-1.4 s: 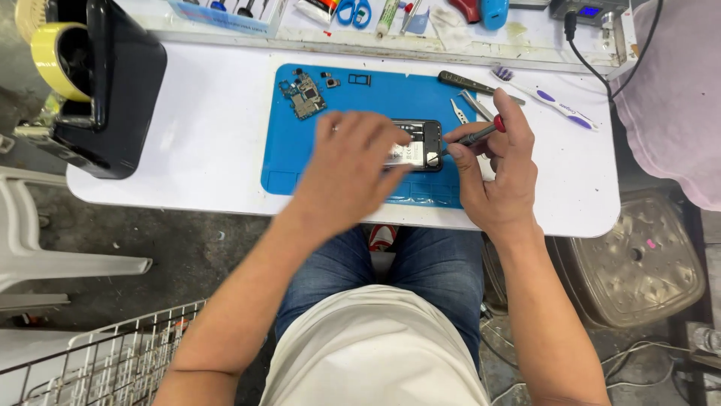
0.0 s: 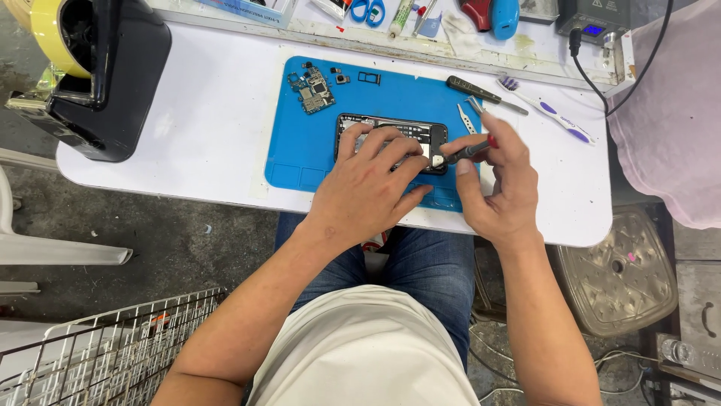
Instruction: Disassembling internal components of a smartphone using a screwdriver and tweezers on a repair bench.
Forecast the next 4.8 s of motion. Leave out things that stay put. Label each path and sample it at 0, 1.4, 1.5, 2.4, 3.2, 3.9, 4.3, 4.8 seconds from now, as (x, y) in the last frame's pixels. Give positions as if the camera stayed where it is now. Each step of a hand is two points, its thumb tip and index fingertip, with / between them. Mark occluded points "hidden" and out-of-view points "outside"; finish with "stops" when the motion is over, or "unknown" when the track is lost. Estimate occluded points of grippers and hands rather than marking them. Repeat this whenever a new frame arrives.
right hand: (467, 161)/(486, 118) (467, 158)/(489, 117) (453, 153)/(481, 120) (461, 159)/(484, 118) (467, 160)/(490, 113) (467, 157)/(496, 112) (467, 161)/(496, 112) (462, 157)/(490, 117)

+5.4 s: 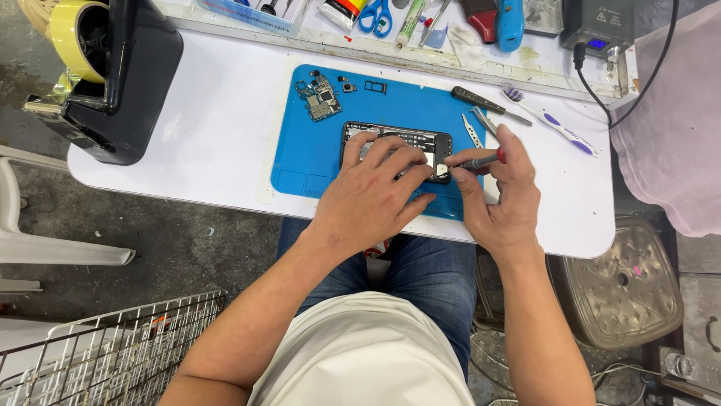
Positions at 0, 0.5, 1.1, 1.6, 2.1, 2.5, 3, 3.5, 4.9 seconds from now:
opened smartphone: (397, 152) (395, 153) (400, 152) (400, 152) (395, 153) (396, 153) (399, 155) (399, 166) (398, 169)
red-capped screwdriver: (475, 164) (481, 165) (508, 138) (529, 113) (494, 111) stops
flat perforated metal pry blade: (473, 132) (473, 132) (473, 132) (473, 132) (473, 132) (471, 145) (515, 157) (498, 127) (470, 144)
left hand: (434, 195)/(425, 171) (429, 184)/(424, 176) (337, 84)/(335, 80) (383, 156)/(386, 139) (385, 174)/(381, 153) (385, 173)/(381, 152) (417, 190)/(422, 134) (414, 198)/(424, 139) (414, 200)/(423, 144)
right hand: (460, 168)/(502, 132) (461, 172)/(518, 124) (489, 154)/(560, 110) (528, 126)/(532, 121) (502, 117)/(497, 107) (484, 159)/(488, 165) (492, 167)/(499, 159) (483, 134)/(485, 133) (459, 145)/(456, 147)

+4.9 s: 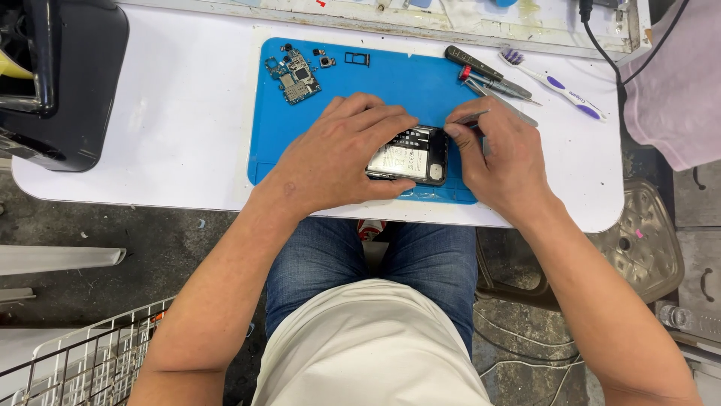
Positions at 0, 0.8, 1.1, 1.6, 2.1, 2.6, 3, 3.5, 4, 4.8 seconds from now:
flat perforated metal pry blade: (471, 124) (500, 96) (481, 108) (482, 111) (483, 111) (483, 110) (481, 111) stops
curved metal tweezers: (496, 99) (496, 99) (496, 99) (496, 99) (496, 99) (496, 99) (496, 99) (504, 101) (479, 148) (473, 152)
black speaker module cover: (437, 157) (437, 157) (441, 156) (473, 148) (264, 88) (277, 97) (262, 90) stops
left hand: (409, 185)/(416, 122) (421, 187)/(420, 118) (441, 188)/(438, 127) (470, 142)/(470, 121) (248, 104)/(252, 95) (287, 108)/(280, 62) (274, 108)/(243, 52) (429, 149)/(426, 140) (424, 147)/(426, 133) (420, 152)/(418, 134)
right hand: (456, 121)/(453, 124) (502, 117)/(503, 100) (490, 119)/(484, 107) (490, 120)/(487, 108) (491, 118)/(488, 110) (494, 117)/(489, 107) (510, 105)/(509, 96) (516, 99)/(514, 99) (473, 150)/(472, 135) (466, 154)/(465, 137)

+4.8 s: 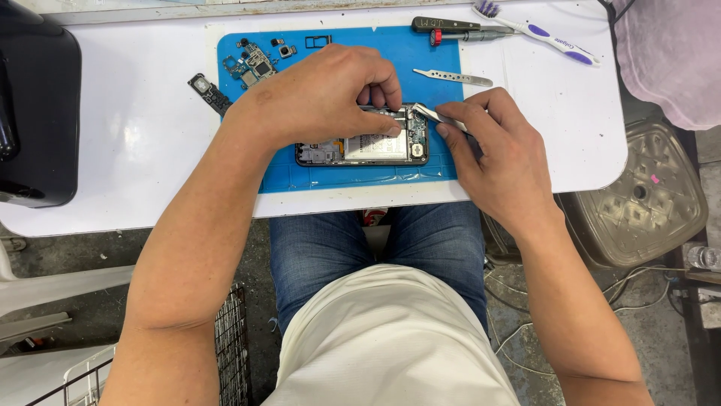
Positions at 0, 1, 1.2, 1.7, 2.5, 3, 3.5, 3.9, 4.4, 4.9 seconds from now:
curved metal tweezers: (451, 123) (449, 122) (449, 122) (454, 132) (459, 128) (466, 122) (465, 123) (470, 118) (463, 120) (459, 119)
black and orange flex cable: (383, 114) (383, 113) (383, 113) (385, 114) (388, 118) (359, 76) (209, 20) (245, 40) stops
left hand: (398, 131)/(393, 111) (397, 131)/(394, 110) (397, 130)/(394, 110) (396, 133)/(389, 109) (394, 131)/(391, 104) (369, 62)/(364, 56) (212, 20)/(214, 16) (317, 122)/(322, 81) (364, 101)/(365, 101) (366, 100)/(367, 104)
right hand: (446, 125)/(443, 107) (447, 125)/(442, 108) (447, 125)/(442, 107) (448, 134)/(442, 119) (454, 130)/(449, 111) (462, 124)/(457, 107) (465, 125)/(460, 107) (464, 121)/(461, 107) (461, 119)/(459, 104) (458, 118)/(453, 104)

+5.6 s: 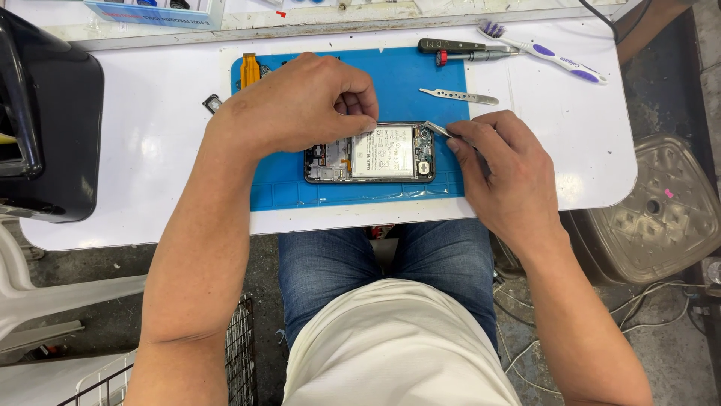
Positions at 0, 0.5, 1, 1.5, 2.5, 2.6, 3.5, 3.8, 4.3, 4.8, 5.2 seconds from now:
curved metal tweezers: (460, 140) (455, 140) (455, 139) (467, 132) (465, 136) (465, 136) (473, 130) (471, 134) (459, 142) (486, 124) (493, 126)
thin antenna wires: (385, 123) (385, 125) (386, 123) (387, 94) (356, 61) (281, 39) (241, 91) stops
left hand: (370, 124)/(368, 126) (371, 122)/(367, 124) (371, 120)/(369, 124) (373, 91)/(371, 96) (328, 47)/(329, 49) (270, 35)/(268, 45) (351, 161)/(346, 117) (395, 179)/(392, 126) (405, 177)/(401, 132) (406, 174)/(426, 133) (406, 175)/(415, 141)
right hand: (458, 140)/(454, 128) (462, 138)/(451, 128) (461, 139)/(452, 128) (471, 134)/(464, 123) (465, 140)/(461, 125) (465, 140)/(460, 125) (475, 135)/(472, 115) (474, 138)/(469, 120) (460, 142)/(455, 128) (487, 131)/(486, 118) (486, 134)/(495, 120)

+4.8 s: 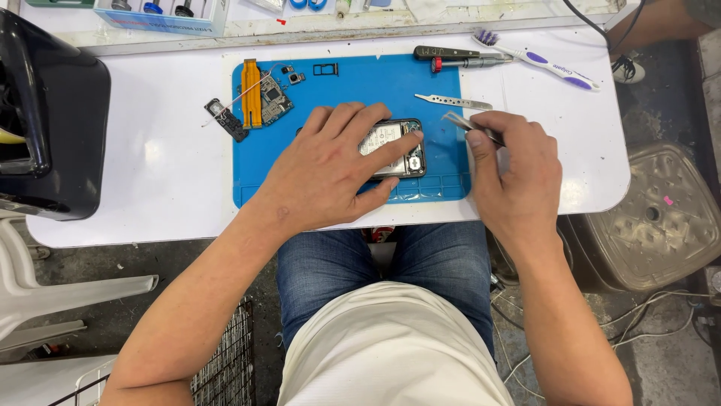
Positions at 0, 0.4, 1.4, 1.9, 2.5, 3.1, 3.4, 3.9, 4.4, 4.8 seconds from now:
curved metal tweezers: (475, 129) (482, 130) (447, 143) (444, 145) (442, 140) (440, 132) (438, 132) stops
left hand: (397, 177)/(416, 137) (397, 178)/(406, 145) (400, 178)/(404, 140) stops
right hand: (476, 136)/(476, 123) (476, 139)/(485, 125) (435, 146)/(432, 128) (434, 145)/(432, 131) (444, 147)/(439, 133) (442, 133)/(436, 128) (443, 131)/(437, 124) (441, 131)/(438, 124) (440, 131)/(437, 121) (437, 132)/(435, 118)

